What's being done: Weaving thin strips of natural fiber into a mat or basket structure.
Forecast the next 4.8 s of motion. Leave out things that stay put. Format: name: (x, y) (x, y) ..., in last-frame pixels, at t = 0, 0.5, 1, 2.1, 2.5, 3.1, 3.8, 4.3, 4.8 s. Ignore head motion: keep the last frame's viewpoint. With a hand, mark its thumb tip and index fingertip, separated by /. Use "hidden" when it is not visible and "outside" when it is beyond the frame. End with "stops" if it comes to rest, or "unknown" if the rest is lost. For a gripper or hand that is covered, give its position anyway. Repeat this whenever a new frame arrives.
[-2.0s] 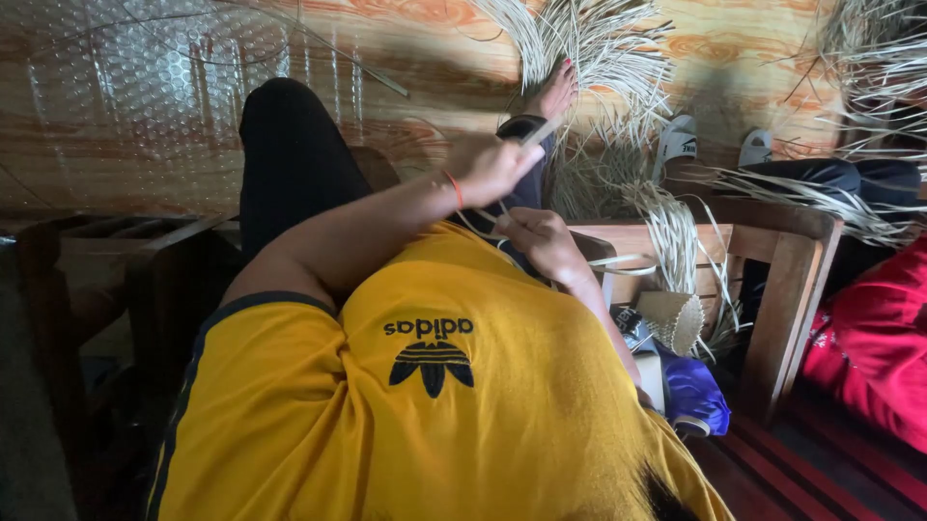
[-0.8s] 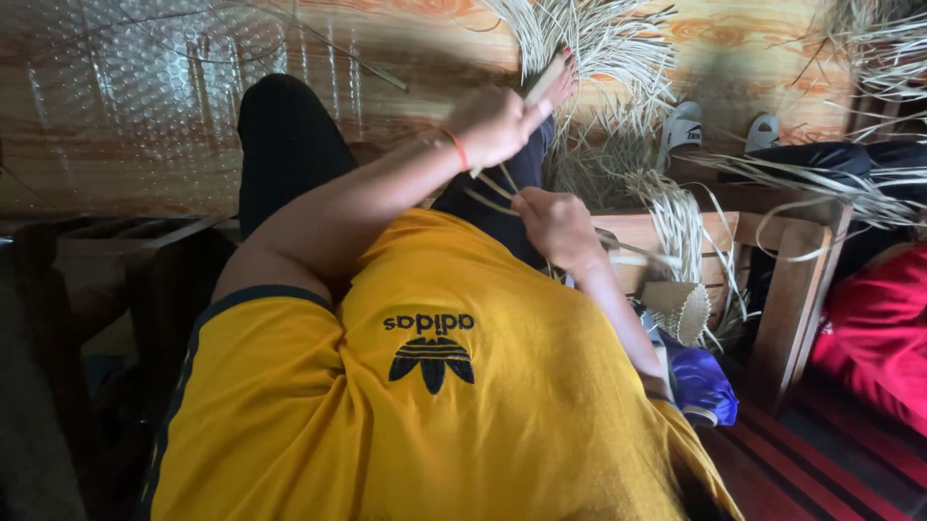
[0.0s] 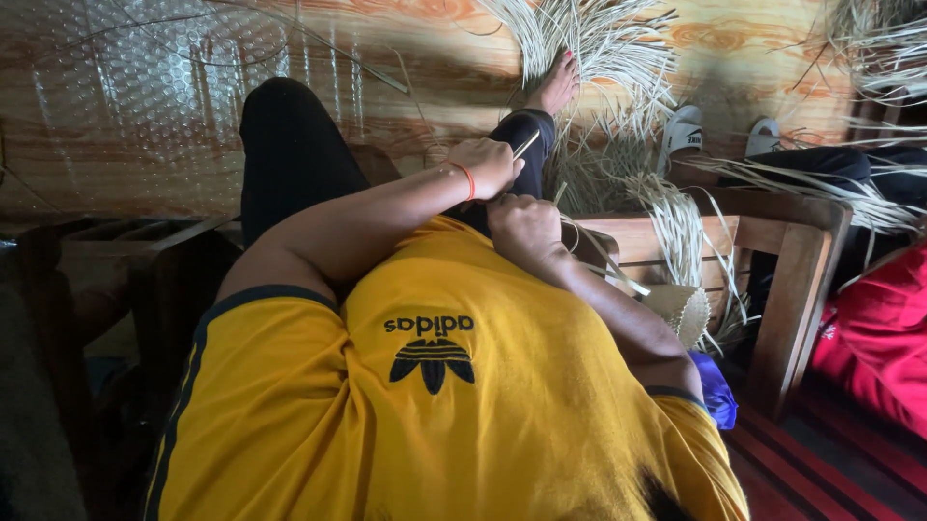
flat bamboo scraper stick: (521, 149) (462, 95) (343, 25) (508, 100) (520, 132) (504, 135) (366, 40) (550, 164) (542, 114)
small bunch of pale fiber strips: (500, 197) (494, 203) (526, 223) (502, 172) (499, 177) (498, 181) (521, 194) (527, 231) (522, 235)
left hand: (521, 162)/(494, 172) (466, 102)/(446, 130) (353, 20)/(333, 60) (525, 106)/(500, 158) (533, 153)/(507, 163) (504, 160)/(476, 153) (363, 54)/(359, 61) (552, 173)/(556, 166) (550, 115)/(568, 74)
right hand: (501, 209)/(506, 210) (515, 214)/(520, 223) (561, 242)/(566, 248) (521, 181)/(514, 157) (513, 181)/(506, 165) (508, 196)/(500, 185) (559, 219)/(548, 210) (539, 181)/(545, 177) (531, 164)/(537, 175)

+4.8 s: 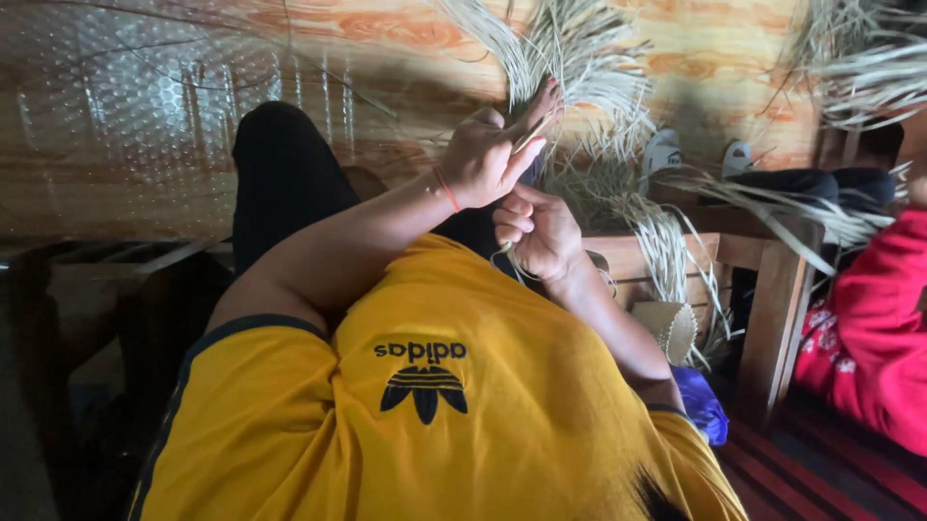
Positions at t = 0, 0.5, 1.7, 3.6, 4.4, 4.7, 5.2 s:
flat bamboo scraper stick: (529, 136) (402, 28) (545, 163) (559, 158) (536, 130) (501, 106) (465, 124)
small bunch of pale fiber strips: (511, 252) (529, 190) (535, 269) (542, 258) (513, 221) (513, 229) (502, 143)
left hand: (537, 136)/(553, 98) (411, 42)/(406, 32) (550, 173)/(516, 193) (544, 162)/(546, 151) (533, 135)/(535, 100) (500, 105)/(496, 114) (508, 148)/(500, 150)
right hand: (519, 182)/(525, 194) (559, 213)/(555, 220) (508, 212)/(500, 234) (582, 252)/(579, 196) (485, 202)/(479, 188) (488, 176)/(480, 180) (511, 157)/(495, 167)

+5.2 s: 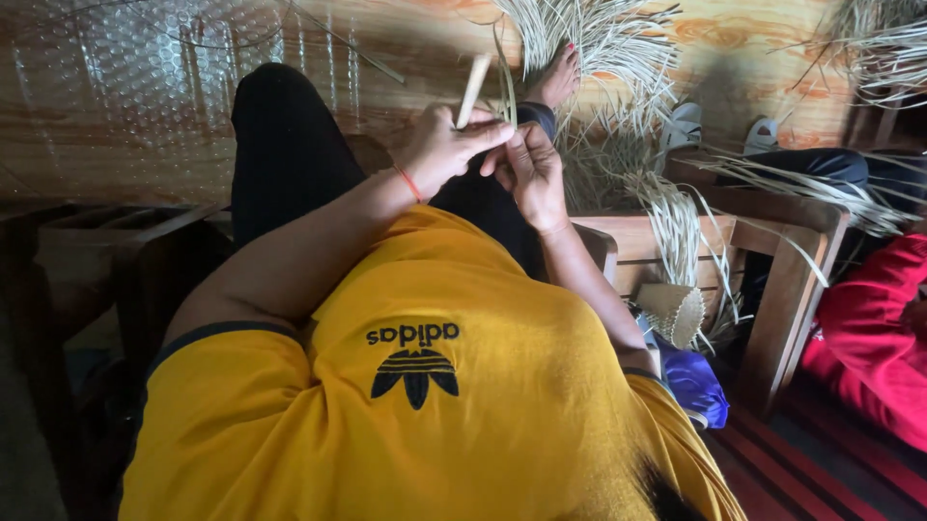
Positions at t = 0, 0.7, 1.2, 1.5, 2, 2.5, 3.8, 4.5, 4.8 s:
flat bamboo scraper stick: (471, 94) (490, 99) (503, 103) (515, 113) (508, 100) (427, 32) (523, 153) (517, 132) (485, 70)
small bunch of pale fiber strips: (510, 116) (494, 140) (498, 160) (502, 153) (495, 156) (492, 173) (500, 226) (493, 228) (483, 154)
left hand: (516, 121)/(507, 124) (398, 3)/(396, 38) (510, 120)/(475, 157) (520, 132)/(490, 149) (508, 122)/(484, 135) (429, 43)/(415, 62) (534, 165)/(507, 160) (538, 133)/(505, 139) (495, 68)/(491, 54)
right hand: (519, 132)/(501, 142) (502, 153)/(504, 155) (487, 162)/(486, 163) (489, 165)/(481, 165) (487, 163)/(478, 166) (502, 189)/(505, 194) (503, 169)/(521, 173) (499, 165)/(510, 168) (501, 160)/(498, 165)

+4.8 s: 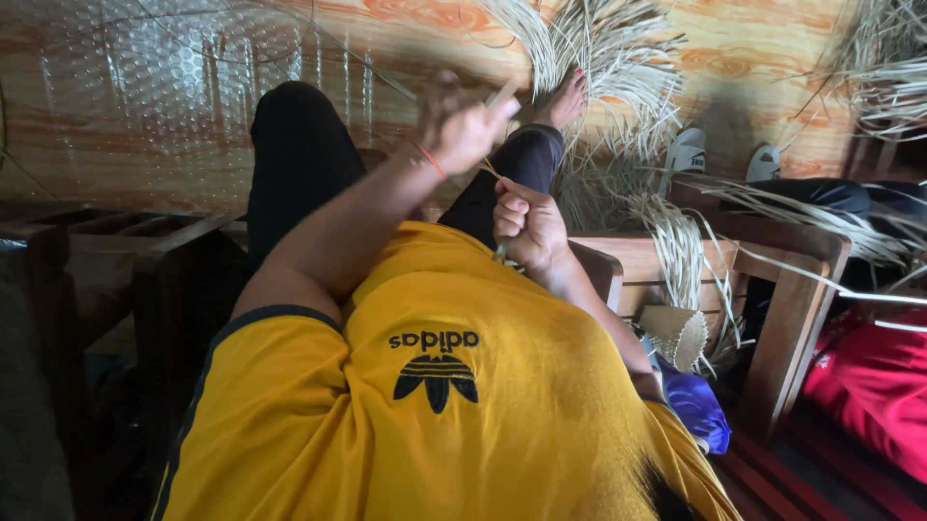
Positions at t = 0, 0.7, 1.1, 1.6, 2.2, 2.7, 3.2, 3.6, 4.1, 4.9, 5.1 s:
flat bamboo scraper stick: (500, 98) (308, 28) (490, 92) (539, 147) (416, 50) (469, 76) (516, 126) (556, 169) (545, 177) (439, 69) (396, 45)
small bunch of pale fiber strips: (495, 177) (536, 240) (524, 197) (555, 169) (541, 233) (547, 217) (537, 203) (529, 217) (510, 167) (520, 239) (534, 249)
left hand: (510, 96)/(506, 84) (316, 11)/(309, 42) (494, 101)/(475, 140) (543, 159)/(510, 182) (421, 60)/(408, 88) (477, 96)/(480, 113) (489, 53)/(469, 69) (557, 180)/(519, 199) (548, 183)/(513, 195) (440, 85)/(439, 87) (403, 54)/(389, 87)
right hand: (512, 183)/(509, 188) (556, 249)/(555, 254) (528, 209)/(530, 217) (508, 197)/(502, 201) (553, 243)/(552, 248) (555, 220)/(553, 227) (544, 209)/(542, 219) (510, 215)/(516, 235) (500, 219)/(499, 233) (524, 248)/(524, 258) (537, 258)/(539, 268)

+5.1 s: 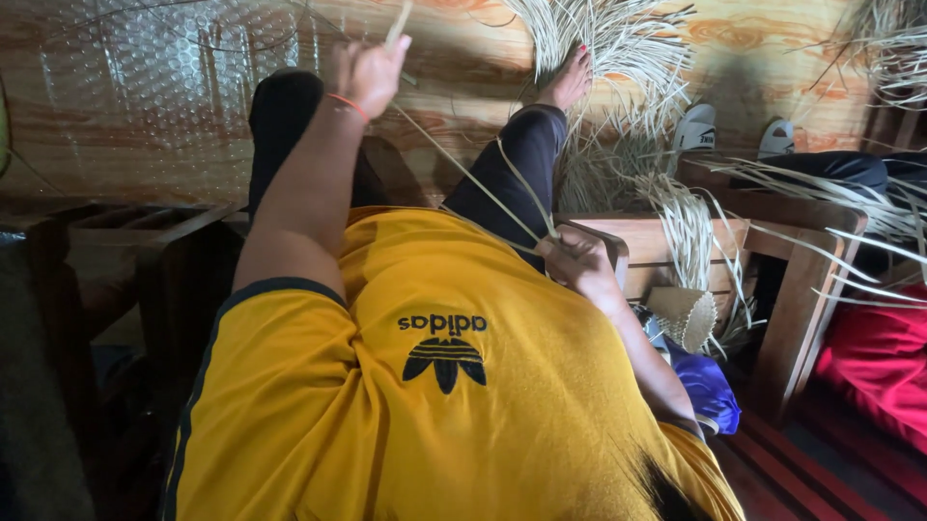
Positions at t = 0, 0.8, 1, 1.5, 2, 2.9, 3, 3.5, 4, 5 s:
flat bamboo scraper stick: (395, 29) (538, 152) (538, 152) (503, 123) (399, 30) (490, 120) (487, 112) (464, 63) (439, 44) (412, 32)
small bunch of pale fiber strips: (540, 236) (527, 206) (526, 207) (519, 199) (536, 215) (543, 165) (540, 165) (527, 171) (520, 178) (516, 207)
left hand: (403, 38)/(390, 74) (541, 162)/(509, 187) (540, 163)/(511, 184) (508, 127)/(489, 153) (408, 34)/(385, 67) (529, 139)/(527, 134) (530, 131)/(526, 127) (518, 84)/(518, 89) (498, 50)/(500, 48) outside
right hand: (543, 246)/(545, 255) (505, 214)/(509, 218) (500, 210)/(509, 218) (499, 215)/(503, 220) (539, 224)/(541, 227) (524, 166)/(520, 167) (520, 169)/(515, 168) (513, 188)/(509, 183) (510, 200)/(506, 195) (510, 224)/(505, 220)

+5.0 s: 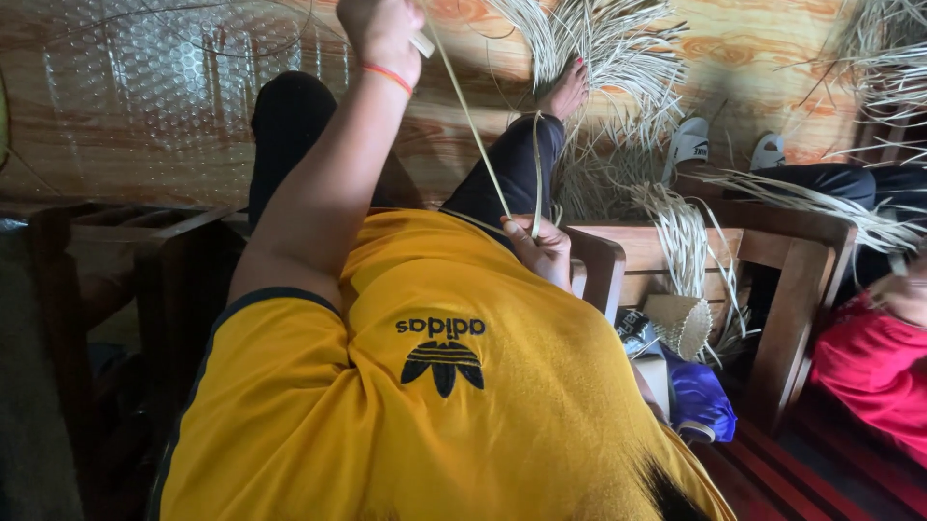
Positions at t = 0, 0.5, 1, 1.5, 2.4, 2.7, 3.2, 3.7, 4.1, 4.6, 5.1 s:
flat bamboo scraper stick: (417, 39) (364, 18) (544, 158) (529, 135) (499, 97) (511, 178) (508, 176) (457, 107) (381, 35) (551, 151) (579, 158)
small bunch of pale fiber strips: (516, 211) (518, 198) (523, 201) (523, 195) (520, 199) (503, 214) (489, 215) (495, 216) (527, 219) stops
left hand: outside (383, 3)/(385, 31) (534, 174)/(512, 183) (520, 153)/(504, 157) (490, 123)/(488, 127) (508, 186)/(495, 189) (501, 197)/(490, 202) (447, 121)/(444, 134) (377, 45)/(364, 67) (570, 147)/(555, 179) (562, 168)/(544, 174)
right hand: (510, 228)/(505, 225) (513, 209)/(511, 209) (497, 206)/(498, 208) (496, 209)/(500, 211) (512, 217)/(513, 217) (506, 229)/(504, 228) (504, 224)/(500, 230) (518, 235)/(503, 228) (534, 227)/(530, 221) (538, 194)/(520, 197) (526, 202)/(518, 222)

